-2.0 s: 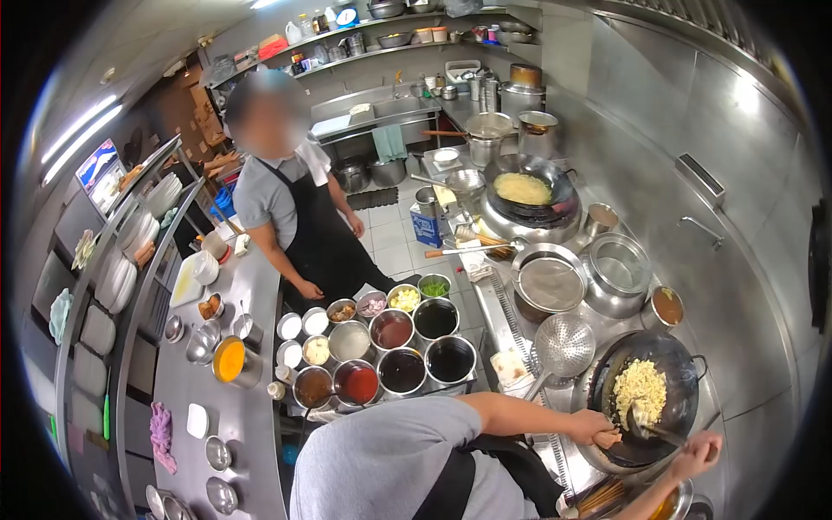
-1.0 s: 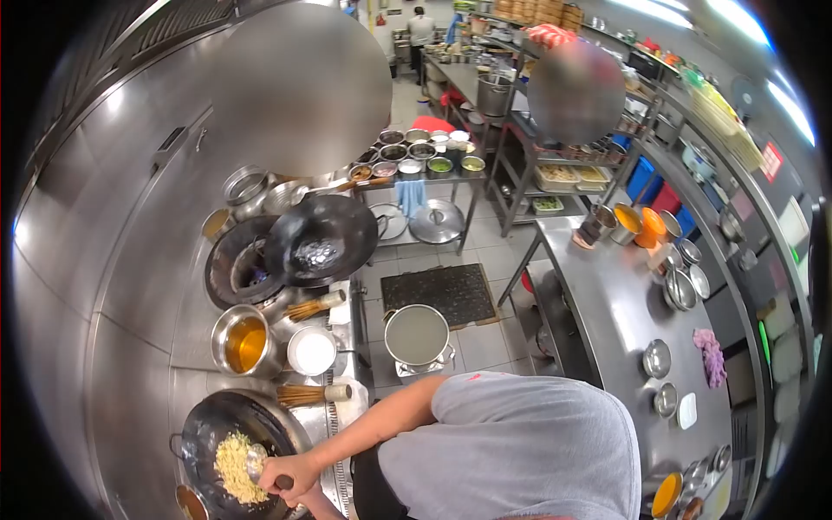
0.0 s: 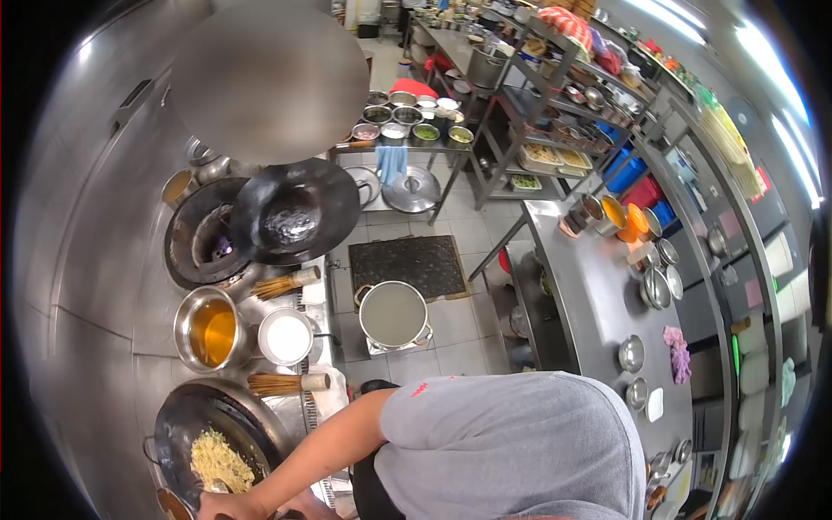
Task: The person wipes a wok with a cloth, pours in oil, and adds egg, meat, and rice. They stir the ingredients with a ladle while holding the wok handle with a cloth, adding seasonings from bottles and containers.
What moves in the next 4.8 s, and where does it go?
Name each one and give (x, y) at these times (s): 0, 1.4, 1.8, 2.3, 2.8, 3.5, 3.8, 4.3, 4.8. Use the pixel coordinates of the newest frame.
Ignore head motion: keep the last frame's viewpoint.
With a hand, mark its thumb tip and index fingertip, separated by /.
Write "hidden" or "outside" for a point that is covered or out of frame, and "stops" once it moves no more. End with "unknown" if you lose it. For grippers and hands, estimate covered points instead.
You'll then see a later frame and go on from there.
black wok with fried rice: (214, 455) (247, 486) (231, 487) (222, 489) (220, 484) (220, 484) (220, 484) (223, 482) (236, 493)
long metal ladle: (218, 494) outside outside outside outside outside (202, 479) outside outside
folded orange cloth: hidden (341, 483) (318, 486) (282, 486) (370, 385) (323, 477) outside (280, 474) (323, 487)
left hand: (269, 482)/(271, 475) (323, 484)/(330, 480) (313, 483)/(315, 480) (274, 484)/(274, 482) (375, 394)/(366, 387) (327, 469)/(316, 479) outside (266, 476)/(268, 472) (319, 481)/(318, 479)
right hand: outside outside outside/(159, 518) (117, 502)/(149, 519) (199, 502)/(206, 493) (216, 511)/(213, 503) (150, 443)/(153, 442) outside outside

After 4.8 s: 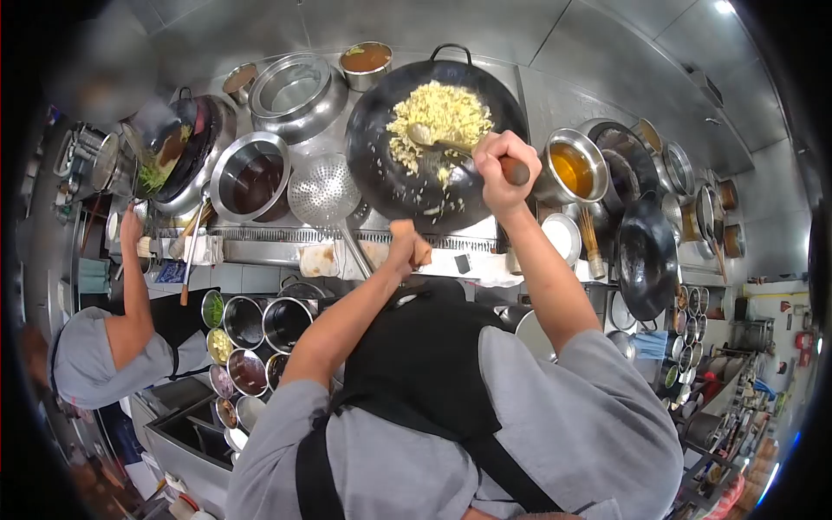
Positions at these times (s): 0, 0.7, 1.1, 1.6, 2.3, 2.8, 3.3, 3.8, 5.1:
long metal ladle: (455, 146) (476, 136) (443, 134) (472, 116) (500, 147) (449, 134) (475, 167) (466, 97) (446, 107)
folded orange cloth: (412, 240) (413, 216) (415, 212) (375, 264) (365, 262) (421, 194) (426, 231) (413, 231) (383, 249)
left hand: (420, 239)/(424, 239) (421, 211)/(420, 221) (424, 202)/(426, 207) (379, 261)/(386, 260) (374, 258)/(377, 255) (429, 180)/(438, 185) (433, 224)/(440, 228) (421, 229)/(423, 232) (392, 246)/(391, 233)
right hand: (486, 152)/(490, 164) (584, 64)/(572, 87) (510, 121)/(499, 132) (531, 88)/(524, 101) (517, 155)/(521, 155) (462, 133)/(466, 144) (512, 153)/(519, 166) (497, 50)/(505, 64) (491, 108)/(486, 113)

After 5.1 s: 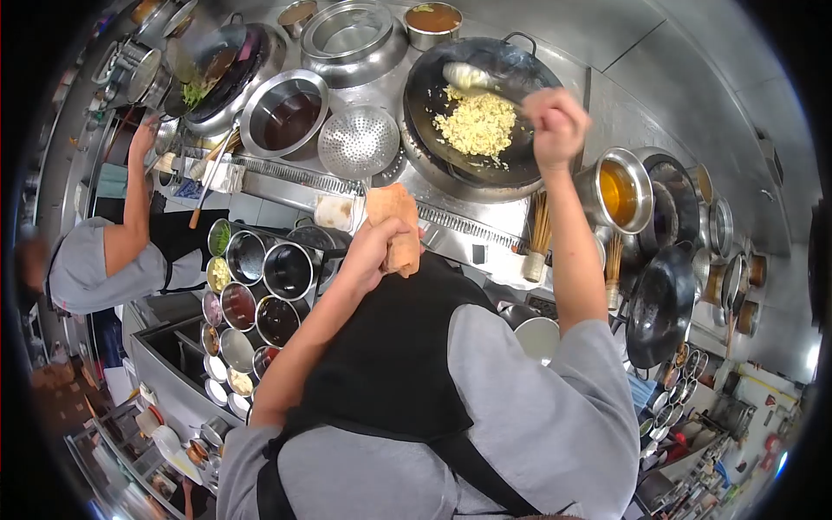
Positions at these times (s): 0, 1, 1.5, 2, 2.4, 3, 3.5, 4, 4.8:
black wok with fried rice: (484, 113) (484, 122) (477, 153) (473, 120) (481, 113) (489, 115) (489, 115) (491, 118) (476, 159)
long metal ladle: (501, 92) (525, 139) (526, 134) (524, 138) (515, 125) (528, 105) (508, 116) (495, 169) (517, 135)
folded orange cloth: (395, 225) (469, 196) (452, 236) (446, 202) (462, 180) (405, 245) (395, 244) (453, 175) (435, 251)
left hand: (405, 225)/(409, 209) (475, 185)/(479, 188) (455, 223)/(459, 228) (456, 201)/(460, 206) (469, 173)/(472, 176) (410, 239)/(421, 246) (400, 237)/(410, 240) (464, 159)/(470, 170) (450, 228)/(452, 233)
right hand: (550, 108)/(544, 111) (596, 122)/(603, 139) (604, 79)/(601, 99) (676, 100)/(650, 122) (623, 163)/(592, 156) (603, 106)/(590, 116) (530, 114)/(527, 118) (492, 153)/(491, 170) (562, 93)/(566, 112)

